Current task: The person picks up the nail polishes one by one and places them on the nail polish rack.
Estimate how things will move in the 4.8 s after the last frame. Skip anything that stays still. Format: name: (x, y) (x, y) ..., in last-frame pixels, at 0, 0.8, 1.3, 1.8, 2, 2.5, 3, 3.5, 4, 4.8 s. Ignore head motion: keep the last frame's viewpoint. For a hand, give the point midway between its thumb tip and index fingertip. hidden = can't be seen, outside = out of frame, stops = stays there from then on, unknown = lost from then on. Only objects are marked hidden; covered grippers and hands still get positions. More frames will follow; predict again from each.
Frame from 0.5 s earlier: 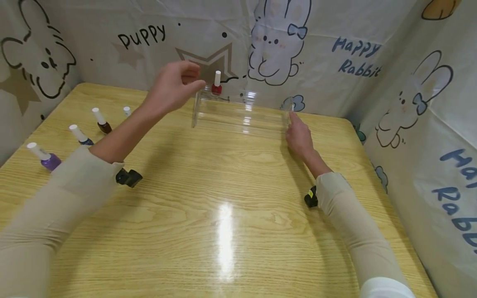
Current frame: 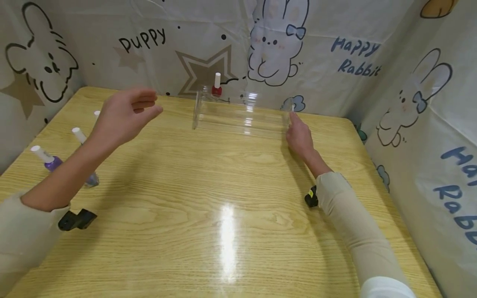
light blue nail polish bottle: (92, 179) (92, 179) (92, 179) (92, 179) (92, 179) (88, 175) (89, 174) (89, 173) (99, 166) (159, 134)
left hand: (162, 102) (93, 133) (86, 151) (89, 161) (88, 163) (90, 170) (92, 173) (90, 174) (100, 165) (160, 134)

